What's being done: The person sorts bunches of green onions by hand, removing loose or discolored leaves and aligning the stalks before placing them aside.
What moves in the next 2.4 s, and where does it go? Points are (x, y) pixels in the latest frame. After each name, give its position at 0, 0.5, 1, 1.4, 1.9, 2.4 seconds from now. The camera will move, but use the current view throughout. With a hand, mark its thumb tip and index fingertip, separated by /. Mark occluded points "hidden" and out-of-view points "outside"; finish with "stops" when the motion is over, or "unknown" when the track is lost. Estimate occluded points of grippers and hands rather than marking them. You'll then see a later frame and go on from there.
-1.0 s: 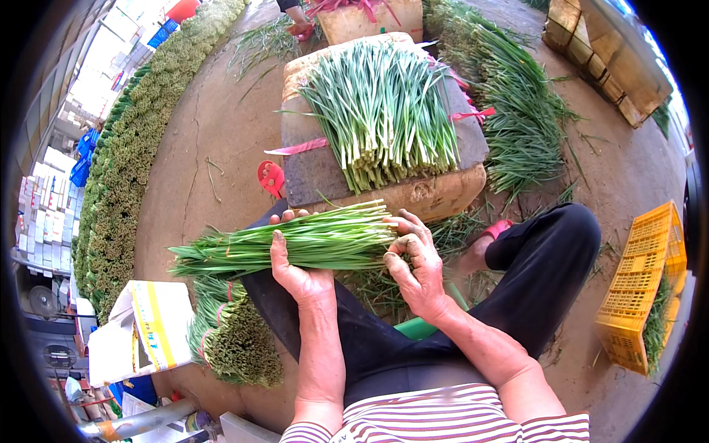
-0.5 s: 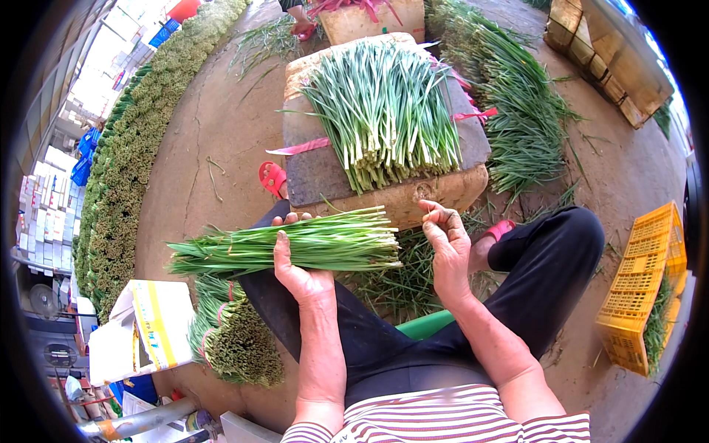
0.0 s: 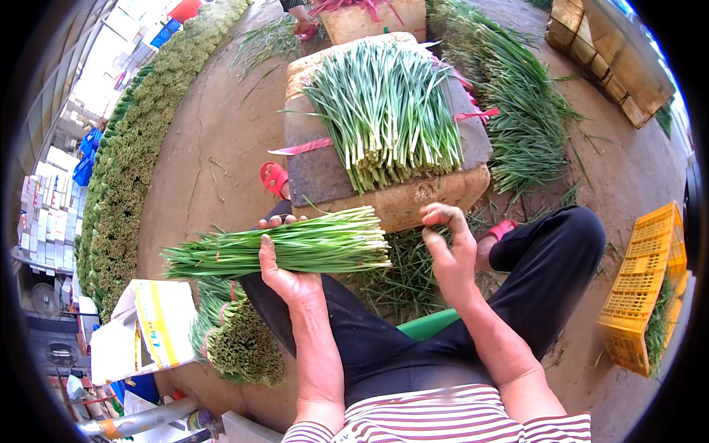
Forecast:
left hand: (264, 240)/(264, 224) (279, 243)/(272, 224) (271, 245)/(265, 226) (264, 243)/(266, 225) (269, 240)/(269, 225) (269, 240)/(266, 227)
right hand: (425, 235)/(425, 228) (376, 260)/(381, 254) (369, 322)/(367, 323) (392, 262)/(395, 255) (367, 278)/(371, 270) (381, 255)/(381, 250)

